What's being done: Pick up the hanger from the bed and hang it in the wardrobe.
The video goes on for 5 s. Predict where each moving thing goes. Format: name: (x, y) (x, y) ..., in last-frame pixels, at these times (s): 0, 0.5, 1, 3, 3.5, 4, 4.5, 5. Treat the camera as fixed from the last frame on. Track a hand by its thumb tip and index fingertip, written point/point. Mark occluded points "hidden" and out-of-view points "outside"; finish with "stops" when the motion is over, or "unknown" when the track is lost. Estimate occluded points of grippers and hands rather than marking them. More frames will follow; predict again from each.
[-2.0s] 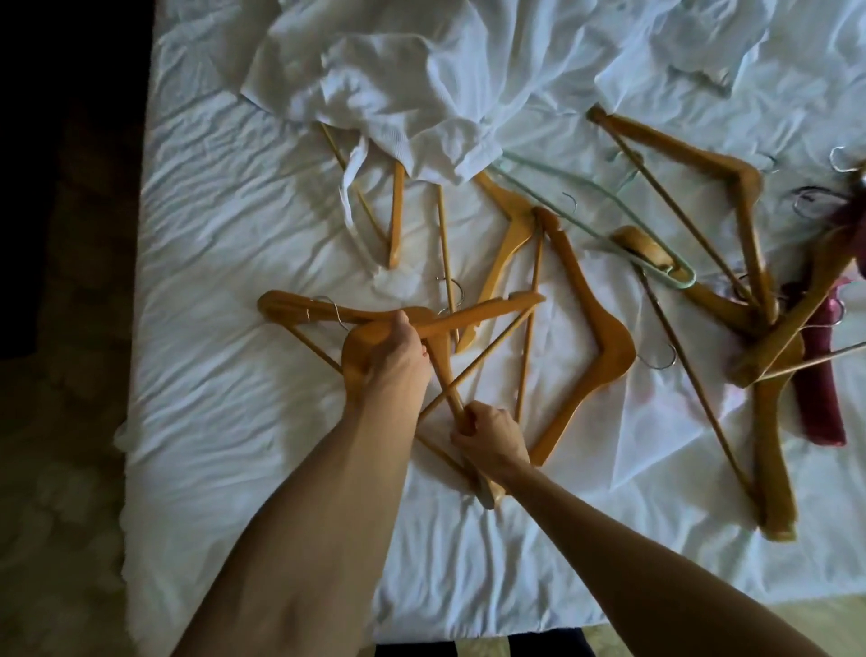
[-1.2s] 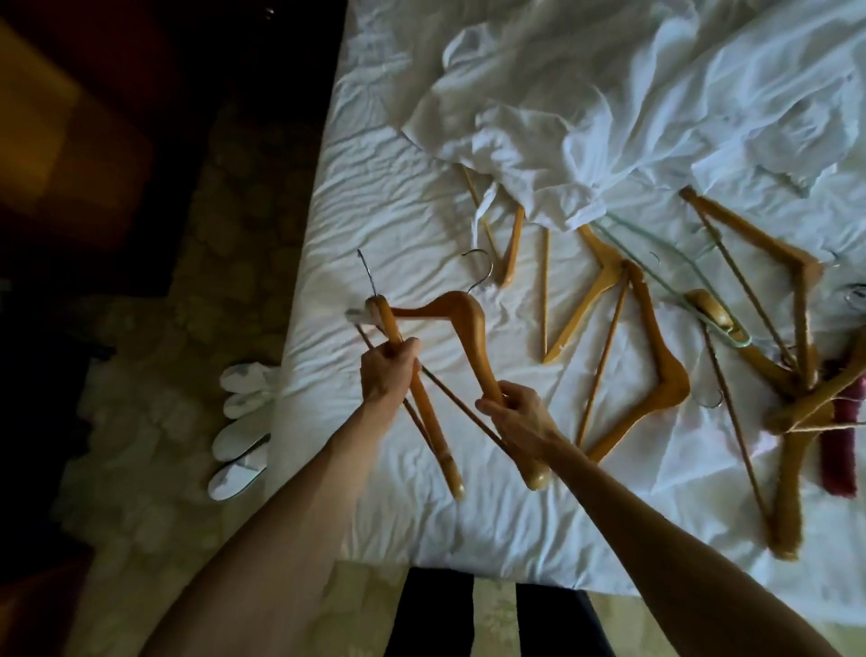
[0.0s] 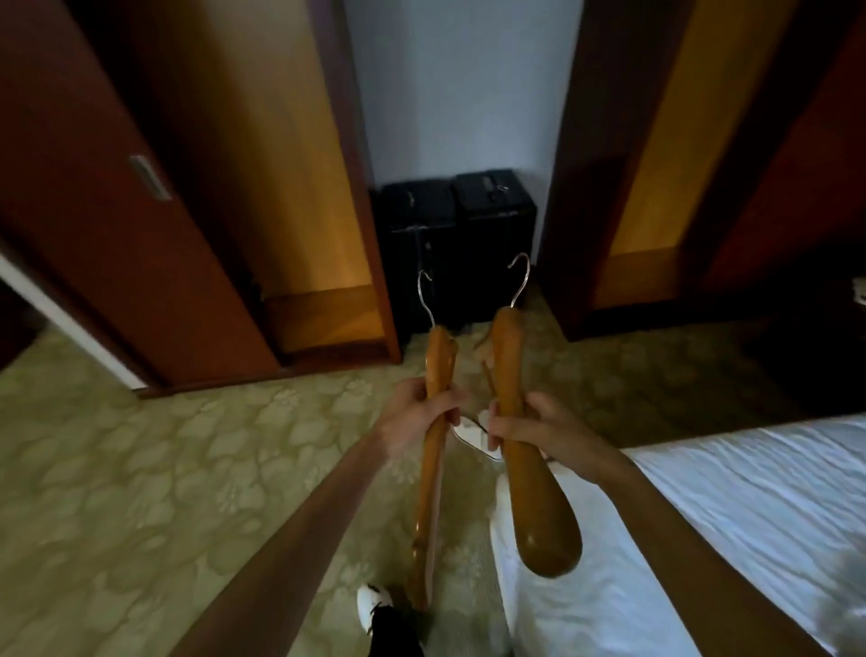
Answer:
slim wooden hanger: (436, 420) (232, 277) (223, 175) outside outside outside outside hidden
wide wooden hanger: (514, 413) (296, 259) (252, 165) hidden hidden outside outside hidden
left hand: (467, 394)/(461, 416) (252, 245)/(255, 274) (235, 153)/(242, 172) outside outside outside outside/(277, 9) (313, 191)/(315, 193)
right hand: (485, 422)/(486, 418) (276, 263)/(283, 277) (237, 163)/(241, 171) unknown

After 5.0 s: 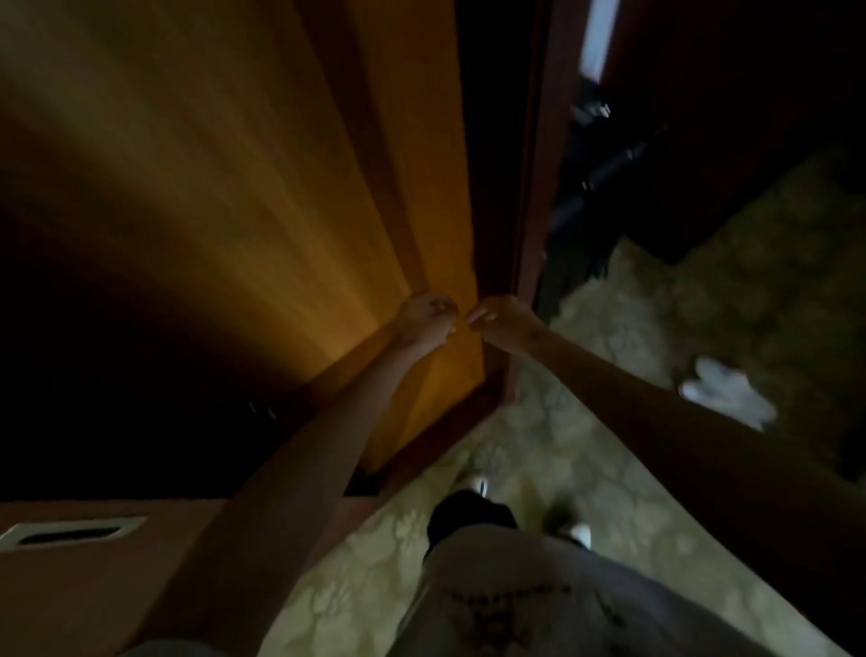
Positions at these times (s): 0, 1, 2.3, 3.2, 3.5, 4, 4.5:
left hand: (452, 313)/(454, 313) outside unknown
right hand: (471, 324)/(464, 323) outside unknown

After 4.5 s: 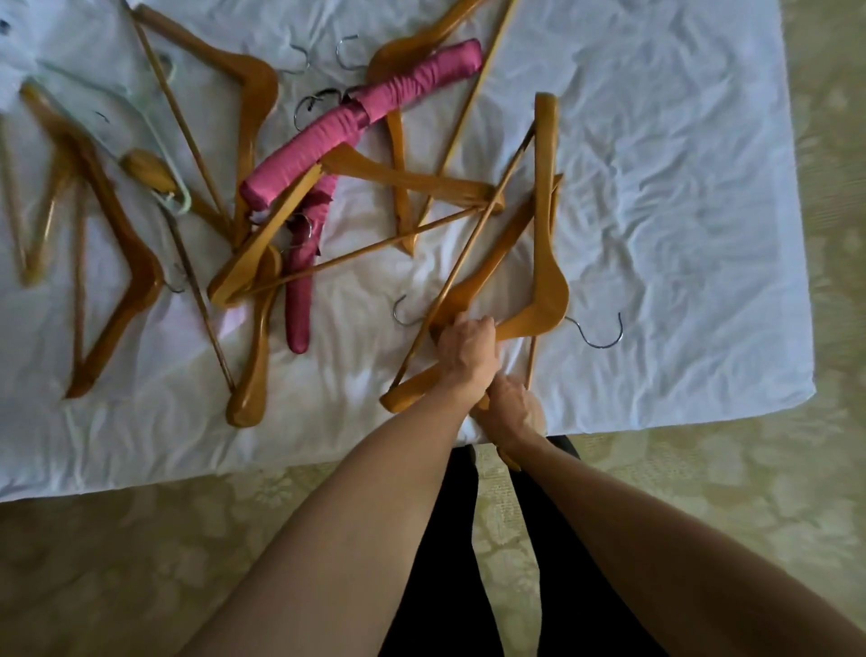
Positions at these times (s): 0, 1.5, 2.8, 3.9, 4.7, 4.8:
wide wooden hanger: (528, 291) outside outside outside outside outside
slim wooden hanger: (467, 301) outside outside outside hidden hidden
left hand: (491, 331)/(485, 323) outside outside outside outside unknown
right hand: (470, 398)/(486, 386) outside outside outside outside unknown

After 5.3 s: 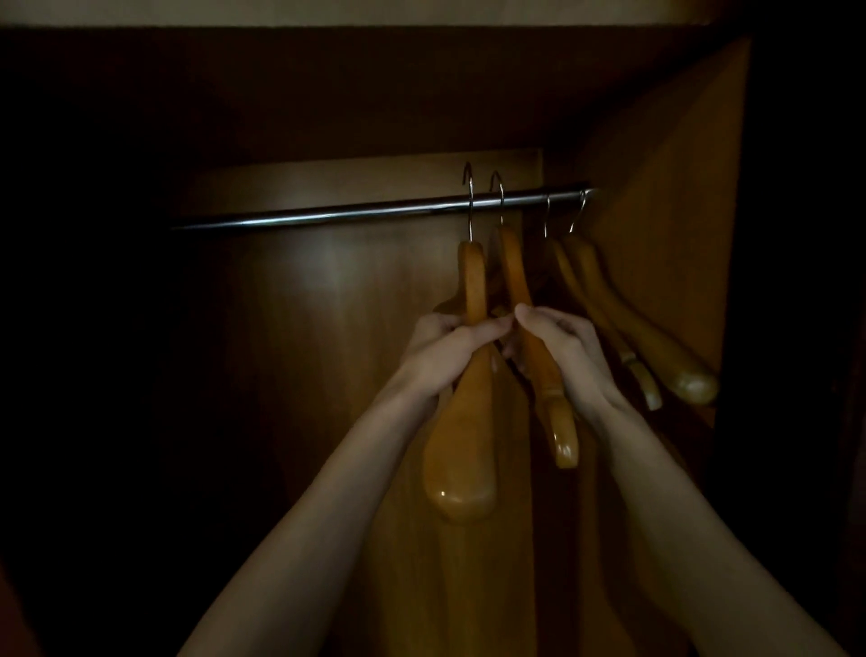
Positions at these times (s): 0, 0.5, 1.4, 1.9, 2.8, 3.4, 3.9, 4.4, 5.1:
wide wooden hanger: (471, 359) (485, 317) (532, 339) (540, 341) hidden hidden hidden hidden hidden
slim wooden hanger: (532, 339) (532, 297) (551, 312) (560, 320) hidden hidden hidden hidden hidden
left hand: (511, 321)/(510, 347) (514, 280)/(512, 300) (547, 285)/(540, 323) (524, 336)/(529, 351) outside outside unknown
right hand: (519, 311)/(506, 334) (519, 264)/(503, 297) unknown

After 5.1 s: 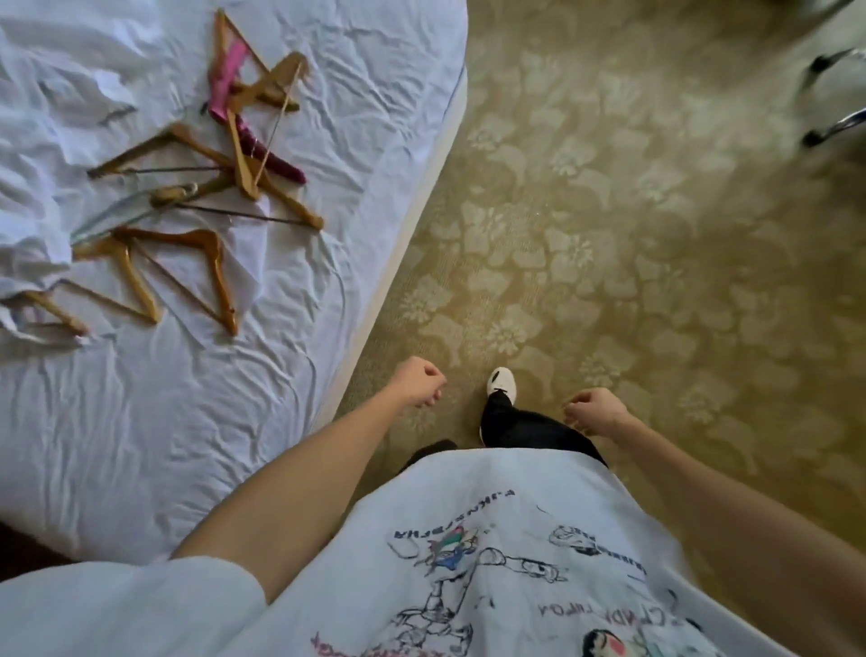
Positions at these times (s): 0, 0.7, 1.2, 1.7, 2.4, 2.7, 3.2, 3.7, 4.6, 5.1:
wide wooden hanger with worn ends: (250, 119) (250, 119) (250, 119) (250, 119) (250, 119) (240, 120) (234, 93) outside (372, 41) (424, 208)
dark pink padded hanger: (226, 77) (226, 77) (226, 77) (226, 77) (215, 79) (238, 96) (258, 25) outside (305, 33) (356, 248)
left hand: (440, 380)/(443, 390) (379, 233)/(386, 236) (372, 49)/(379, 57) (310, 40)/(319, 44) (202, 127)/(204, 131) (236, 115)/(232, 124) (246, 92)/(244, 101) outside (324, 35)/(340, 30) (383, 229)/(402, 217)
right hand: (570, 410)/(565, 417) (441, 125)/(437, 132) (465, 12)/(463, 10) outside (221, 52)/(216, 54) (241, 80)/(230, 84) (267, 4)/(259, 5) outside outside/(324, 16) (386, 202)/(381, 222)

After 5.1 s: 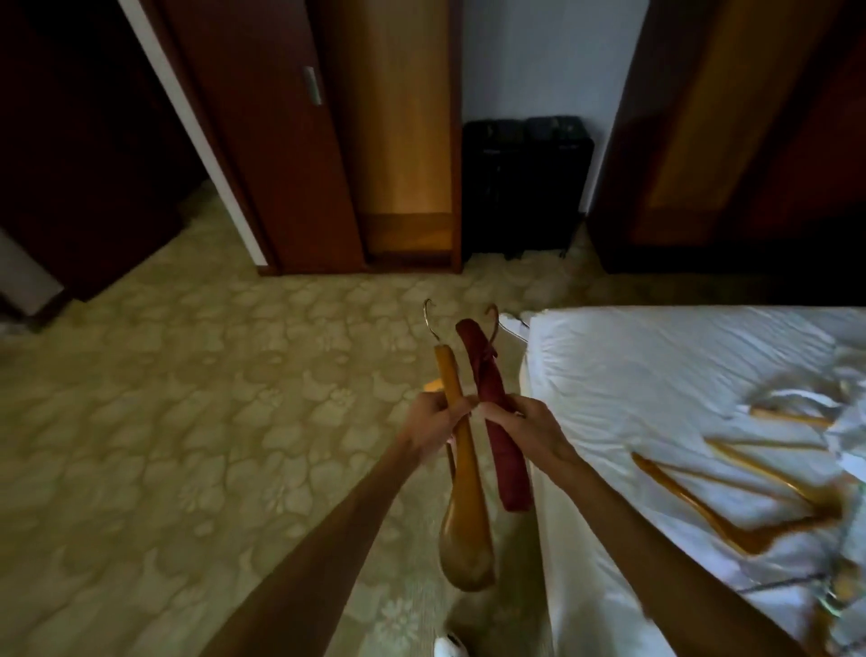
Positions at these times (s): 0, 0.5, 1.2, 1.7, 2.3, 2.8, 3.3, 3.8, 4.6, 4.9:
wide wooden hanger with worn ends: (460, 440) (387, 282) (341, 163) (323, 112) (346, 25) outside outside outside outside outside
dark pink padded hanger: (494, 400) (415, 260) (361, 140) (346, 94) (369, 15) outside outside outside outside outside
left hand: (475, 398)/(469, 418) (395, 249)/(389, 263) (344, 137)/(345, 148) (330, 91)/(329, 99) (353, 0)/(356, 14) outside outside outside outside outside
right hand: (477, 403)/(482, 411) (397, 252)/(405, 263) (347, 131)/(351, 138) (332, 84)/(337, 93) (355, 4)/(360, 15) outside outside outside outside outside

